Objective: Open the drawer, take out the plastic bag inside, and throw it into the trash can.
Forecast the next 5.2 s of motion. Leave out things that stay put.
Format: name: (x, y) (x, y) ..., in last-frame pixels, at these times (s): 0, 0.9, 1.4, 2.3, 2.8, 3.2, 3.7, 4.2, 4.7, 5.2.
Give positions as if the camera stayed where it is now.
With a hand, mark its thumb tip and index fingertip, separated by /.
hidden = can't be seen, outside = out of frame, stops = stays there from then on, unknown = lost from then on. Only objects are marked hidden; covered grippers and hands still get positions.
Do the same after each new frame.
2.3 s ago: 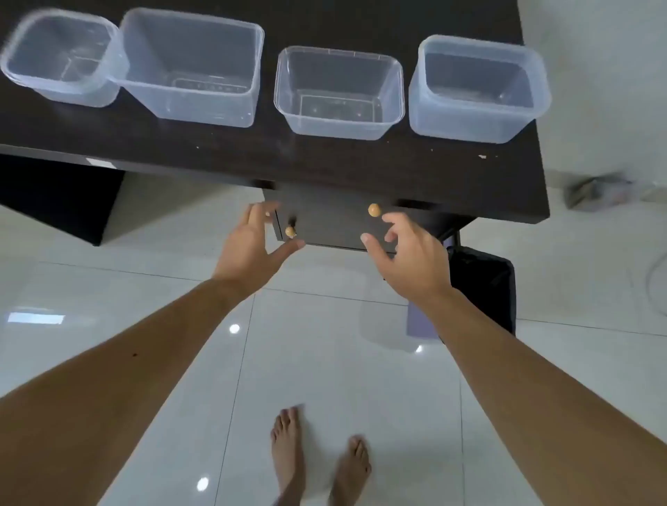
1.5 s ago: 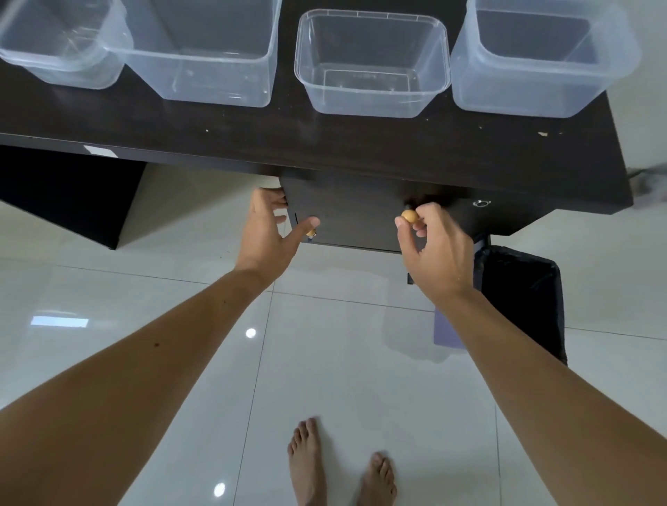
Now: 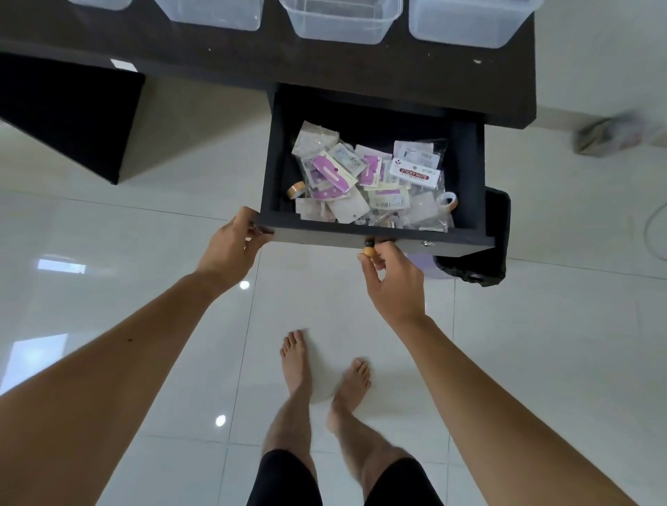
bunch of clear and purple plastic bags: (365, 183) (365, 183) (365, 186) (362, 164) (338, 168) (332, 175) (333, 161) (337, 163) (336, 165) (326, 161)
left hand: (267, 233)/(259, 226) (344, 174)/(334, 145) (338, 180)/(327, 145) (340, 163)/(336, 128) (328, 168)/(329, 137) (323, 173)/(322, 137) (324, 164)/(323, 131) (327, 159)/(328, 127) (324, 159)/(333, 149) (320, 163)/(326, 145)
right hand: (366, 255)/(376, 259) (428, 179)/(437, 166) (407, 180)/(443, 158) (390, 166)/(399, 167) (382, 171)/(392, 158) (377, 193)/(391, 163) (388, 155)/(386, 153) (376, 186)/(385, 165) (395, 187)/(398, 175) (432, 139)/(431, 139)

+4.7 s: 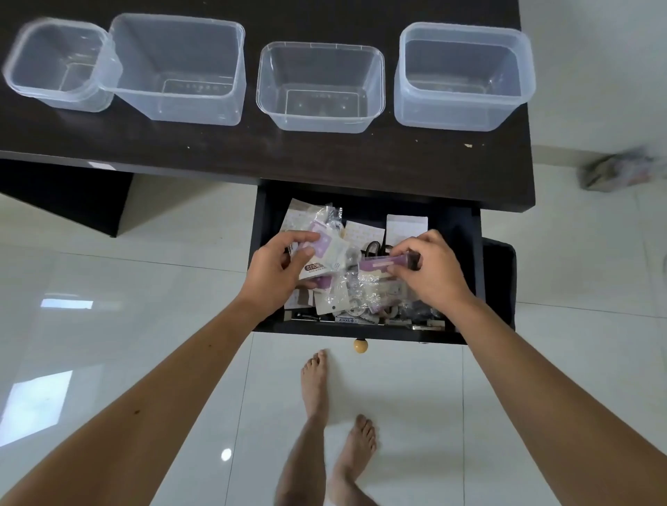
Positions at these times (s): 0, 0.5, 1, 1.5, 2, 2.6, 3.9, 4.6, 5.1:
bunch of clear and purple plastic bags: (323, 250) (312, 245) (340, 254) (335, 260) (295, 241) (277, 251) (228, 253) (250, 257) (270, 265)
left hand: (309, 249)/(319, 238) (305, 253)/(311, 233) (335, 262)/(324, 236) (329, 269)/(325, 240) (283, 248)/(284, 222) (269, 260)/(266, 236) (224, 266)/(216, 238) (242, 260)/(242, 232) (271, 272)/(259, 239)
right hand: (387, 269)/(391, 255) (424, 226)/(423, 225) (384, 256)/(378, 249) (365, 260)/(364, 250) (385, 275)/(377, 253) (403, 269)/(405, 265) (322, 247)/(349, 217) (316, 219)/(330, 212) (267, 259)/(285, 247)

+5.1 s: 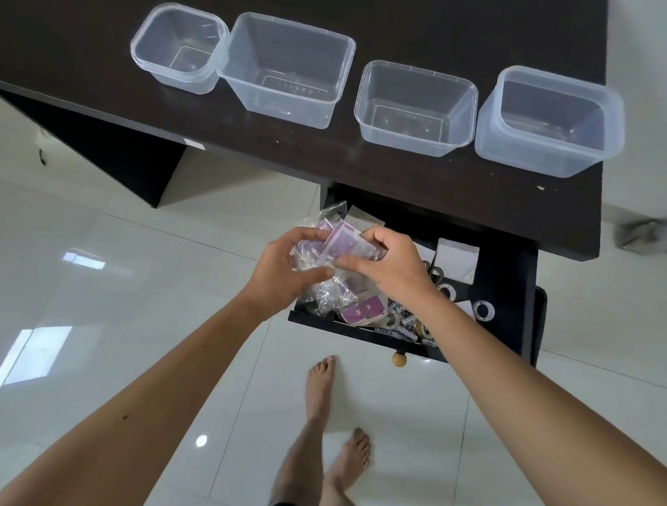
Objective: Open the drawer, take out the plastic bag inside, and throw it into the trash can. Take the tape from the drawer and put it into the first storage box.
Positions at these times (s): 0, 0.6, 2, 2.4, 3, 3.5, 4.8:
bunch of clear and purple plastic bags: (336, 266) (298, 250) (631, 375) (622, 354) (541, 329) (548, 348) hidden
left hand: (333, 272)/(327, 239) (284, 257)/(278, 224) (619, 377)/(625, 306) (614, 348)/(600, 324) (540, 330)/(513, 295) (557, 326)/(541, 295) (389, 265)/(391, 243)
right hand: (334, 260)/(350, 252) (377, 285)/(381, 274) (626, 377)/(643, 346) (625, 361)/(638, 350) (548, 332)/(562, 323) (572, 334)/(585, 322) (437, 310)/(447, 288)

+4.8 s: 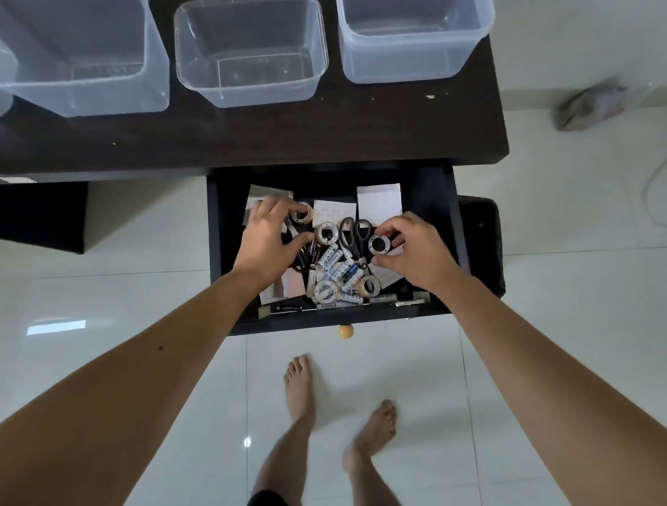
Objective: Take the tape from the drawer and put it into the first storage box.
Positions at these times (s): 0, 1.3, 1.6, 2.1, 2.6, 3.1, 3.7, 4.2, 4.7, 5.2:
bunch of small orange tape rolls: (301, 214) (313, 237) (325, 228) (321, 234) (315, 239) (312, 257) (311, 274) (315, 271) (314, 263) (309, 251)
bunch of small orange tape rolls: (379, 245) (376, 238) (390, 253) (381, 268) (375, 268) (382, 256) (382, 262) (407, 244) (426, 227) (415, 237)
left hand: (309, 236)/(303, 212) (327, 239)/(323, 227) (335, 247)/(329, 218) (331, 239)/(331, 219) (328, 250)/(321, 225) (330, 278)/(330, 257) (325, 306)/(339, 277) (335, 292)/(326, 267) (333, 290)/(335, 262) (321, 266)/(320, 243)
right hand: (375, 264)/(378, 237) (357, 251)/(361, 236) (374, 269)/(371, 262) (366, 301)/(362, 277) (365, 292)/(357, 270) (371, 279)/(360, 261) (373, 280)/(359, 269) (388, 259)/(381, 253) (410, 246)/(403, 246) (416, 267)/(402, 251)

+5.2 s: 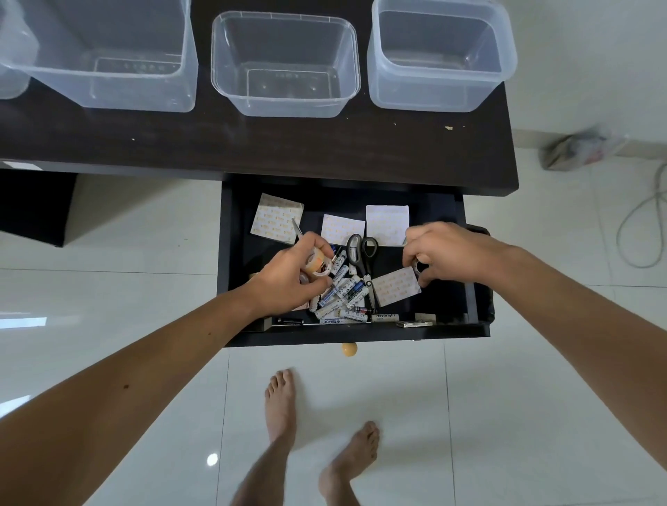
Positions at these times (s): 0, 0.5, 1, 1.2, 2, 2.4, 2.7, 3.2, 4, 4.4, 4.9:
bunch of small orange tape rolls: (317, 264) (317, 268) (309, 263) (297, 258) (217, 246) (231, 247) (273, 261) (218, 271) (186, 257) (81, 170) outside
bunch of small orange tape rolls: (421, 259) (422, 266) (423, 261) (418, 254) (287, 258) (296, 254) (349, 250) (290, 265) (291, 249) (167, 125) outside
left hand: (329, 281)/(330, 257) (335, 285)/(334, 261) (330, 283)/(327, 255) (314, 277)/(317, 249) (238, 255)/(238, 248) (256, 262)/(246, 253) (301, 287)/(282, 274) (254, 284)/(248, 257) (206, 261)/(196, 243) (84, 167)/(52, 137) outside
right hand: (421, 289)/(408, 271) (434, 282)/(417, 262) (429, 273)/(417, 264) (412, 270)/(395, 264) (260, 276)/(260, 262) (276, 287)/(288, 267) (326, 275)/(336, 245) (285, 269)/(262, 255) (279, 264)/(266, 246) (121, 141)/(101, 102) outside

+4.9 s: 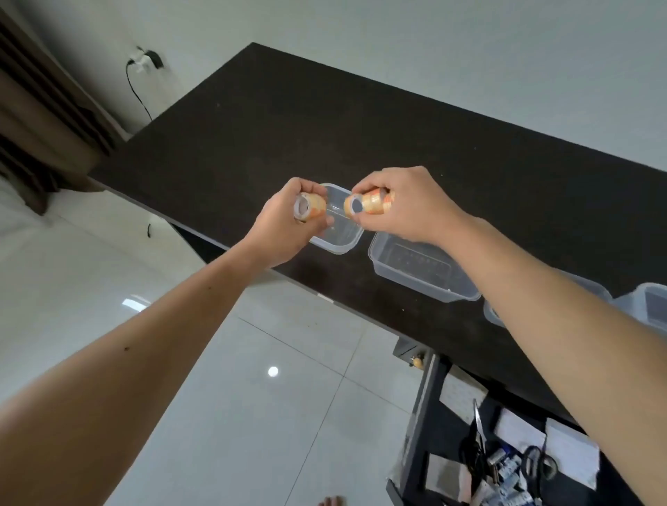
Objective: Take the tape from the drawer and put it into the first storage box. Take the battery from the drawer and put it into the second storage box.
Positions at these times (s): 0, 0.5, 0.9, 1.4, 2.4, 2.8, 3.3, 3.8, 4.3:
bunch of small orange tape rolls: (308, 207) (316, 207) (318, 217) stops
bunch of small orange tape rolls: (368, 203) (338, 204) (337, 227) stops
dark blue and black batteries: (497, 456) (497, 456) (497, 456) (497, 456) (503, 453) (493, 454) (488, 441) (476, 437) (475, 451)
white batteries: hidden hidden hidden (508, 485) (508, 485) (515, 488) (537, 472) (516, 475) (546, 481)
left hand: (332, 219)/(322, 193) (331, 212)/(322, 183) (330, 218)/(319, 192) (379, 309)/(372, 277) (504, 467)/(508, 448) (497, 461)/(505, 441) (490, 453)/(503, 443) (488, 449)/(497, 452) (497, 477)/(506, 457)
right hand: (351, 215)/(354, 193) (324, 216)/(324, 182) (336, 218)/(337, 186) (424, 305)/(425, 266) outside/(515, 492) (523, 501)/(510, 480) (539, 490)/(529, 479) (504, 498)/(499, 476) (533, 495)/(543, 489)

